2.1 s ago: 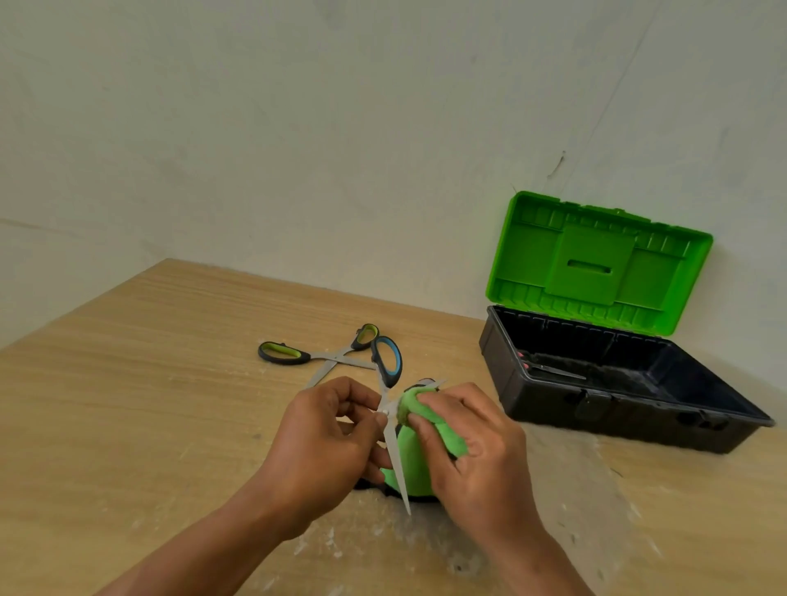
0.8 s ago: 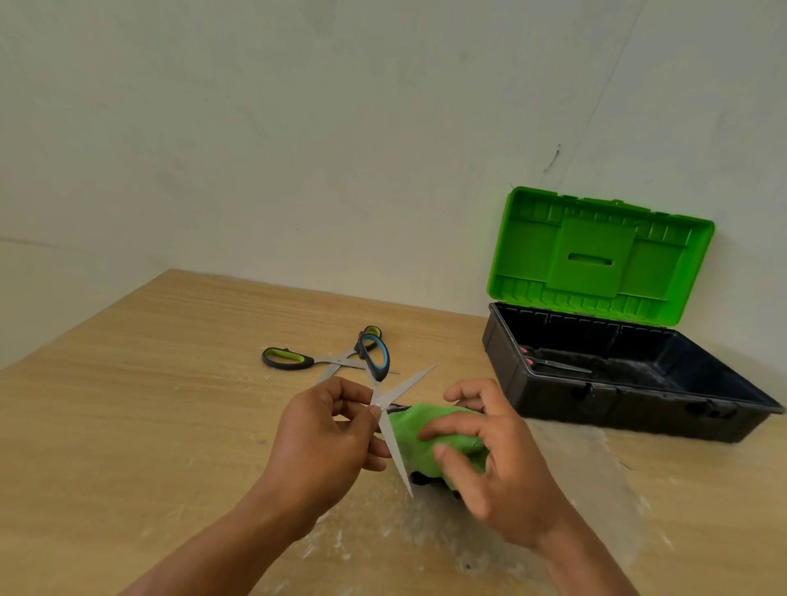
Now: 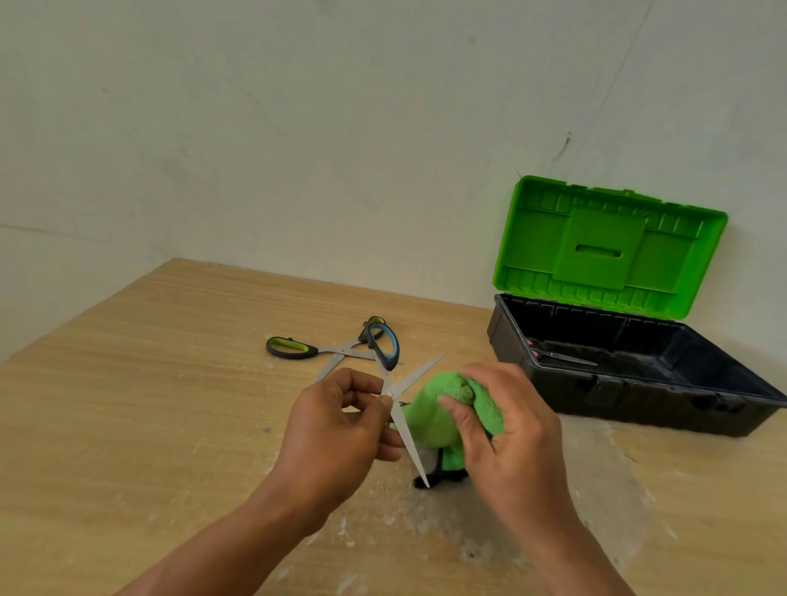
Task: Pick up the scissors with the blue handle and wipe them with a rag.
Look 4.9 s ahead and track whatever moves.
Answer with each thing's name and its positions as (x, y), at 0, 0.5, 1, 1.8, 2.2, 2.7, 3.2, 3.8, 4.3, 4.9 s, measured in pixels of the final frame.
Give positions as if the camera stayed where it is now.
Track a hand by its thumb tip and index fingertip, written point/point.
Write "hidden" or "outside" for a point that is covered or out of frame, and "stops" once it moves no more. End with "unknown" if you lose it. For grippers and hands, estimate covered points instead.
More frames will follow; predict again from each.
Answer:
green rag with black trim: (443, 415) (449, 417) (425, 430) (425, 428) (423, 435) (446, 426) (427, 423) (453, 416) (456, 411) (437, 435)
left hand: (385, 398)/(388, 392) (388, 395)/(391, 388) (394, 411)/(397, 404) (398, 409)/(405, 398) (393, 416)/(404, 407) (396, 413)/(406, 408) (385, 405)/(384, 399) (390, 404)/(391, 403) (389, 403)/(388, 400) (380, 403)/(391, 398)
right hand: (449, 393)/(461, 370) (455, 395)/(463, 366) (429, 417)/(428, 377) (416, 412)/(414, 383) (411, 427)/(403, 395) (456, 403)/(442, 374) (456, 413)/(431, 376) (478, 397)/(464, 361) (482, 396)/(472, 357) (460, 417)/(427, 383)

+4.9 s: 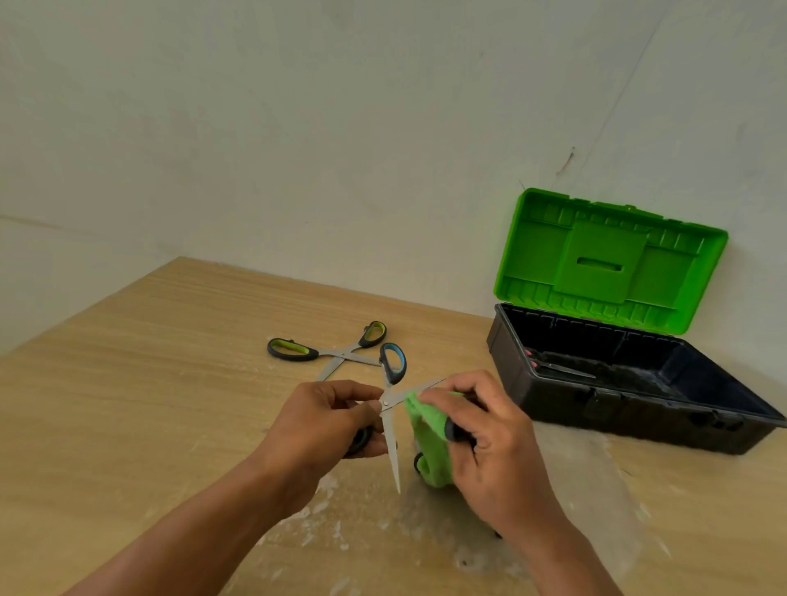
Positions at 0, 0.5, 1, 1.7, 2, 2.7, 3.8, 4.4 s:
green rag with black trim: (432, 440) (406, 450) (405, 450) (416, 486) (415, 479) (415, 488) (414, 500) (401, 465)
right hand: (455, 423)/(423, 389) (410, 462)/(379, 427) (414, 449)/(381, 419) (430, 458)/(389, 431) (434, 450)/(390, 420) (415, 460)/(379, 434) (387, 481)/(373, 462) (400, 454)/(374, 430)

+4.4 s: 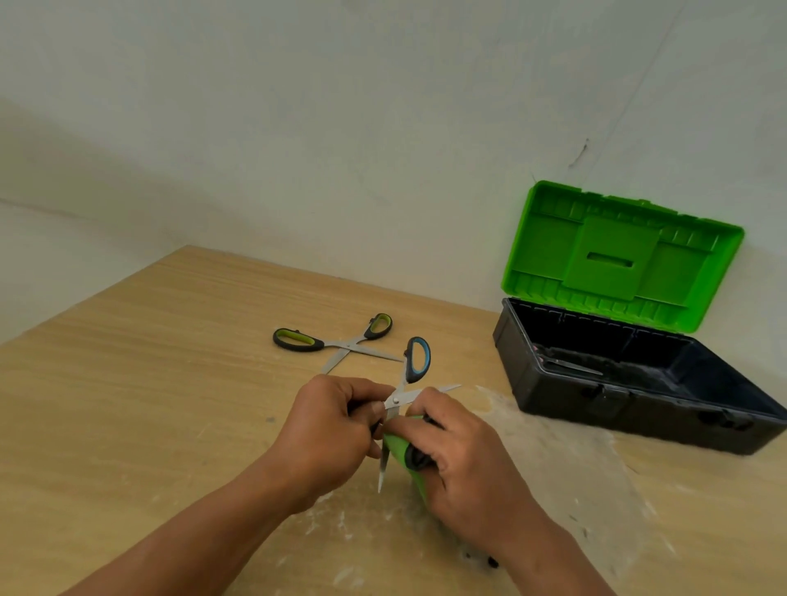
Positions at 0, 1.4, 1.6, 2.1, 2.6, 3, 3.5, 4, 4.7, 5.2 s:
blue-handled scissors: (397, 399) (383, 367) (381, 365) (417, 394) (417, 389) (423, 384) (432, 381) (436, 383) (474, 346) (591, 284)
green rag with black trim: (408, 457) (479, 425) (478, 429) (480, 435) (490, 414) stops
left hand: (372, 406)/(394, 393) (373, 388)/(375, 367) (373, 380)/(377, 368) (386, 393)/(405, 396) (391, 392)/(407, 392) (380, 397)/(404, 383) (375, 369)/(380, 344) (416, 419)/(401, 407) (452, 372)/(444, 350) (586, 318)/(568, 292)
right hand: (406, 445)/(381, 422) (520, 409)/(524, 401) (517, 418)/(524, 413) (520, 410)/(534, 425) (451, 440)/(435, 448) (430, 449)/(423, 442) (439, 447)/(434, 440) (439, 440)/(433, 430) (502, 354)/(504, 343) (569, 271)/(590, 268)

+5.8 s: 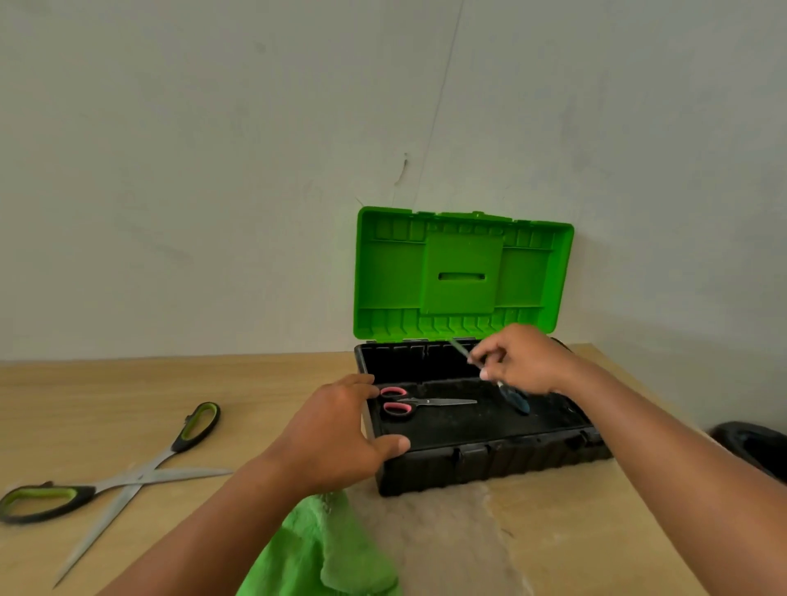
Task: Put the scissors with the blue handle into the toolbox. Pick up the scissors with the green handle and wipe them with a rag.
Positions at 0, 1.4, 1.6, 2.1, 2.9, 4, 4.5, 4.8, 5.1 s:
blue-handled scissors: (498, 381) (439, 437) stops
green-handled scissors: (139, 477) (129, 486) (123, 500) (70, 525) (158, 538) (151, 553) (151, 555) (172, 562) (176, 562)
green rag with black trim: (320, 553) (320, 553) outside outside outside outside outside outside outside
left hand: (410, 435)/(384, 375) (76, 511)/(95, 485) (80, 530)/(94, 505) (53, 577)/(48, 566) (117, 587)/(140, 586) outside outside outside outside
right hand: (484, 374)/(468, 364) (264, 592)/(334, 475) (316, 563)/(338, 544) (351, 545)/(317, 527) outside outside/(344, 499) outside/(312, 564) outside/(285, 535) (271, 590)/outside

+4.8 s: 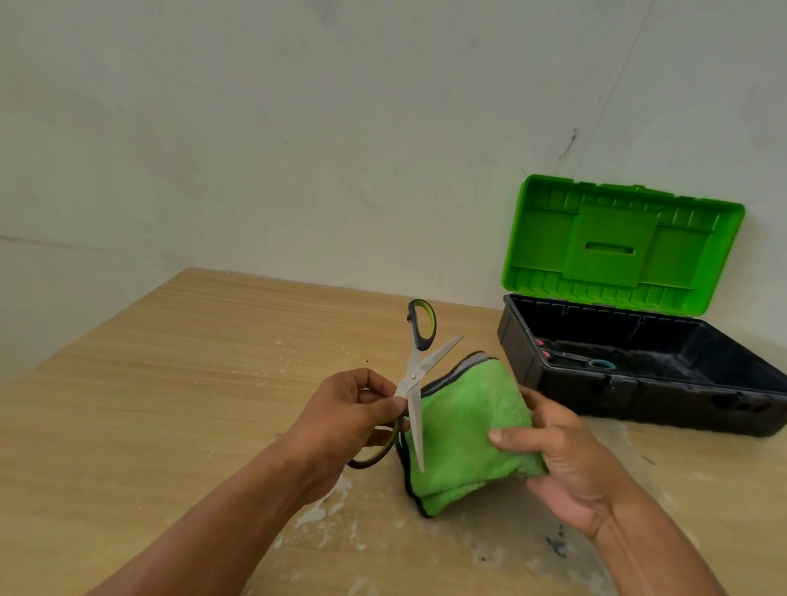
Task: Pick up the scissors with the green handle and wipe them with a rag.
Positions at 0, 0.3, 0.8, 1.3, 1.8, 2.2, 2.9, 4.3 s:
green-handled scissors: (413, 379) (415, 380) (415, 356) (425, 357) (415, 372) (429, 383) (416, 389) (405, 368)
green rag with black trim: (467, 433) (459, 458) (451, 465) (447, 495) (494, 436) (465, 446) (457, 465) (473, 416)
left hand: (400, 404)/(399, 404) (401, 405)/(401, 407) (406, 387)/(404, 384) (416, 390)/(413, 388) (406, 401)/(409, 383) (414, 414)/(424, 399) (391, 417)/(408, 400) (396, 396)/(406, 381)
right hand: (484, 448)/(475, 391) (481, 407)/(452, 417) (476, 421)/(446, 409) (458, 434)/(430, 427) (481, 404)/(491, 372) (455, 416)/(441, 379) (452, 437)/(416, 413) (490, 438)/(476, 406)

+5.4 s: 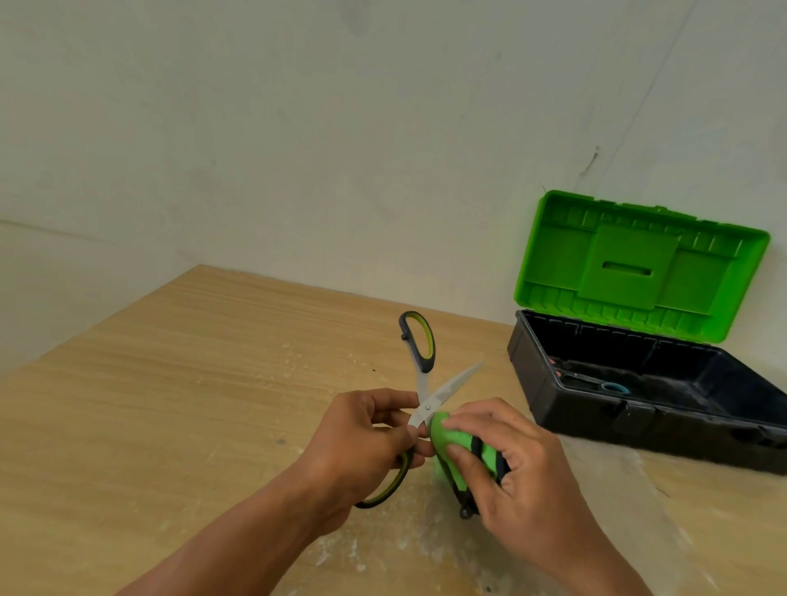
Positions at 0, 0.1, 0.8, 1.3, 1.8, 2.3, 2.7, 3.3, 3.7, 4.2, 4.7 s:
green-handled scissors: (425, 409) (424, 404) (416, 399) (410, 391) (404, 389) (409, 403) (412, 403) (397, 386) (396, 385) (407, 386) (405, 399)
green rag with black trim: (462, 457) (456, 447) (445, 462) (451, 469) (444, 473) (437, 462) (432, 438) (434, 474) (436, 464) (457, 432) (437, 455)
left hand: (415, 432)/(421, 403) (413, 427)/(418, 400) (402, 420)/(416, 390) (395, 415)/(409, 389) (386, 414)/(399, 388) (396, 421)/(410, 400) (404, 418)/(423, 399) (382, 409)/(397, 387) (379, 408)/(393, 385) (399, 405)/(407, 400) (395, 417)/(400, 413)
right hand: (450, 445)/(441, 421) (442, 439)/(431, 414) (435, 456)/(421, 436) (442, 459)/(428, 437) (432, 470)/(416, 456) (423, 463)/(406, 450) (419, 443)/(407, 419) (417, 472)/(404, 454) (421, 463)/(411, 444) (450, 431)/(443, 397) (423, 443)/(410, 420)

